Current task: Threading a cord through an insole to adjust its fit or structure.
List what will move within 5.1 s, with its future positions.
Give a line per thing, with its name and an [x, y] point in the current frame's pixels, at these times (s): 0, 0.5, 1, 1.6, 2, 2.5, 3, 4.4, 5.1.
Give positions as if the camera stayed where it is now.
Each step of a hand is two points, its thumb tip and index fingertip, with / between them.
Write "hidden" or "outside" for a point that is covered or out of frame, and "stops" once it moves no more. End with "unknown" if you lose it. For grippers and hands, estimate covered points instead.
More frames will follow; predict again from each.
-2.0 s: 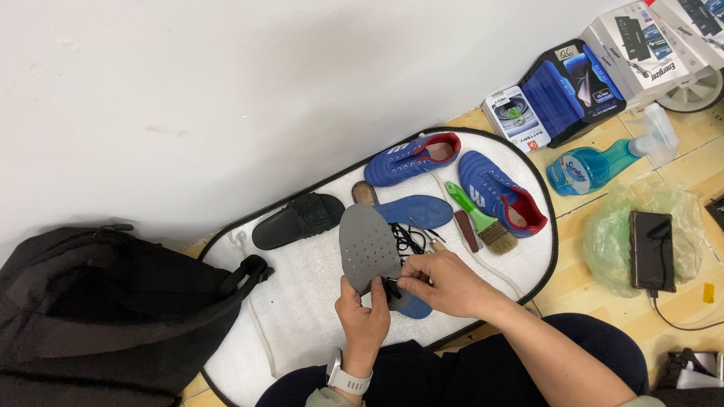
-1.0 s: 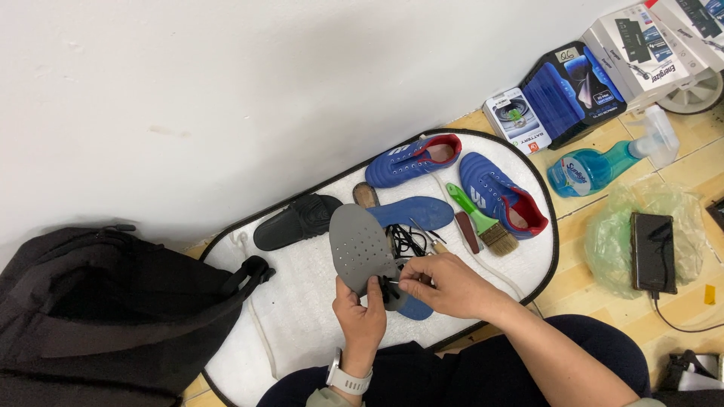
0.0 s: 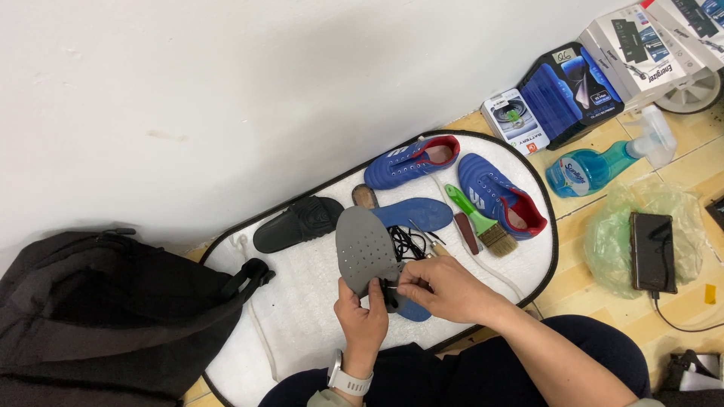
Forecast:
grey perforated insole: [366, 253] [367, 255] [364, 255] [339, 256] [345, 256] [357, 258] [354, 257] [361, 258] [360, 259]
left hand: [374, 281]/[368, 270] [376, 284]/[368, 273] [374, 281]/[364, 267] [360, 277]/[340, 259] [366, 280]/[351, 262] [375, 284]/[365, 269] [371, 283]/[356, 264] [373, 286]/[363, 272] [373, 284]/[363, 270]
right hand: [398, 289]/[412, 297] [397, 285]/[407, 293] [400, 288]/[409, 293] [398, 276]/[405, 282] [397, 282]/[404, 288] [396, 281]/[403, 296] [396, 290]/[414, 299] [399, 282]/[417, 297] [399, 281]/[416, 293]

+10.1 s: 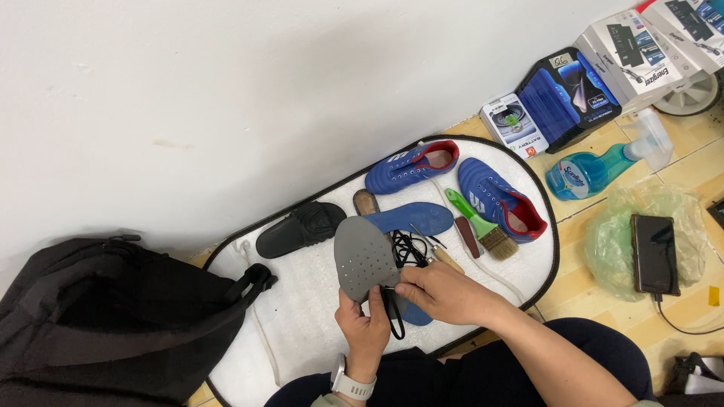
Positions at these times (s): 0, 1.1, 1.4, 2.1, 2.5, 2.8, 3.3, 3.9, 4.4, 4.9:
thin metal-tipped threading tool: [402, 288] [400, 294] [403, 289] [402, 294] [404, 291] [402, 288] [401, 292] [402, 299] [555, 258] [417, 256]
black cord: [394, 314] [395, 318] [393, 315] [392, 319] [393, 316] [394, 316] [396, 317] [393, 316] [383, 293] [390, 295]
left hand: [375, 287]/[364, 272] [374, 287]/[366, 274] [372, 287]/[362, 270] [373, 288]/[365, 275] [372, 288]/[362, 274] [376, 290]/[370, 282] [374, 290]/[368, 282] [369, 288]/[361, 275] [366, 275]/[347, 256] [383, 283]/[367, 251]
right hand: [397, 288]/[417, 299] [398, 295]/[415, 303] [398, 289]/[417, 300] [399, 294]/[417, 302] [398, 291]/[416, 301] [398, 288]/[418, 298] [398, 291]/[415, 301] [397, 298]/[419, 307] [470, 221]/[484, 231] [415, 258]/[417, 269]

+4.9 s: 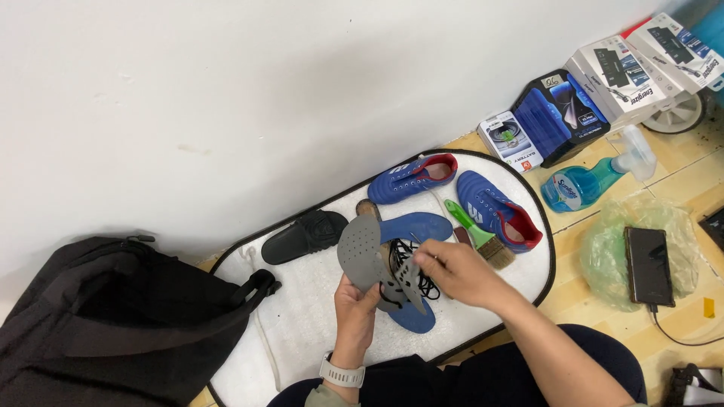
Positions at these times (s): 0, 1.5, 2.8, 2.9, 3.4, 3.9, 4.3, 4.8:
grey perforated insole: [364, 258] [395, 301] [372, 286] [372, 286] [372, 287] [374, 289] [365, 287] [366, 287]
thin metal-tipped threading tool: [416, 258] [409, 274] [390, 281] stops
black cord: [390, 296] [396, 272] [372, 271] stops
left hand: [384, 284]/[369, 254] [384, 284]/[379, 263] [366, 277]/[367, 267] [366, 277]/[367, 267] [365, 277]/[368, 268] [365, 276]/[368, 269] [358, 278]/[357, 269] [362, 279]/[360, 268]
right hand: [415, 260]/[417, 271] [400, 279]/[395, 271] [392, 281]/[390, 286] [391, 282]/[389, 285] [391, 282]/[389, 284] [390, 279]/[386, 283] [392, 286]/[388, 280] [388, 285]/[385, 287]

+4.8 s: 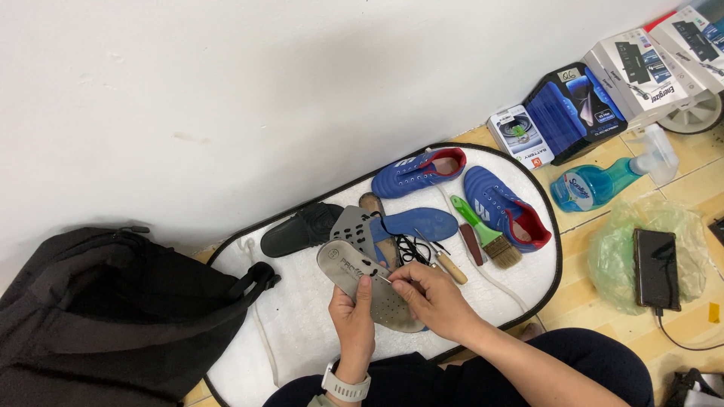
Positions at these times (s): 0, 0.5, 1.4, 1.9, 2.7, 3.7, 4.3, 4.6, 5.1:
left hand: [366, 279]/[364, 266] [369, 279]/[369, 271] [365, 277]/[367, 269] [370, 280]/[371, 272] [366, 279]/[368, 271] [369, 280]/[372, 273] [368, 280]/[371, 272] [371, 282]/[372, 273] [370, 283]/[373, 281]

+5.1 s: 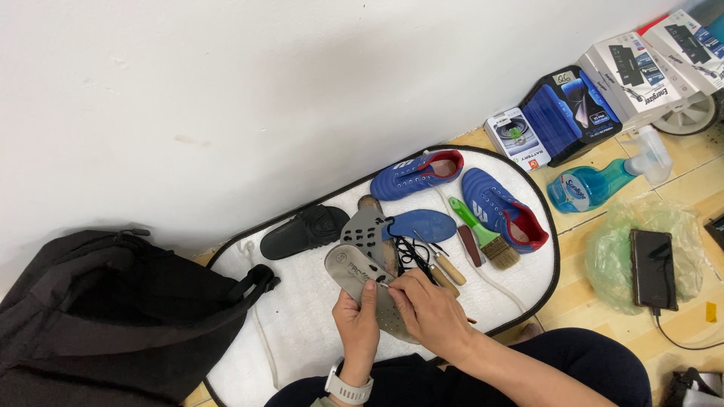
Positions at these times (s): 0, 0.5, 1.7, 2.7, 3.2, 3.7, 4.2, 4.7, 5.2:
grey perforated insole: [374, 292] [371, 290] [374, 290] [373, 289] [375, 288] [386, 272] [396, 271] stops
thin metal-tipped threading tool: [393, 288] [393, 285] [393, 288] [410, 277] [410, 278] [488, 279] [484, 285] [480, 264] [491, 279]
black cord: [379, 276] [377, 274] [381, 276] [373, 271] [376, 271] [399, 284] [400, 288] stops
left hand: [370, 284]/[373, 282] [369, 281]/[370, 274] [372, 283]/[375, 280] [364, 280]/[367, 270] [366, 279]/[369, 270] [380, 290]/[381, 281] [384, 297]/[388, 282] [386, 292]/[386, 282] [386, 291]/[387, 282]
right hand: [393, 293]/[394, 289] [391, 291]/[395, 282] [395, 293]/[394, 289] [404, 283]/[406, 277] [405, 282]/[406, 276] [414, 288]/[417, 278] [409, 292]/[410, 282] [416, 290]/[419, 295] [411, 289]/[419, 284]

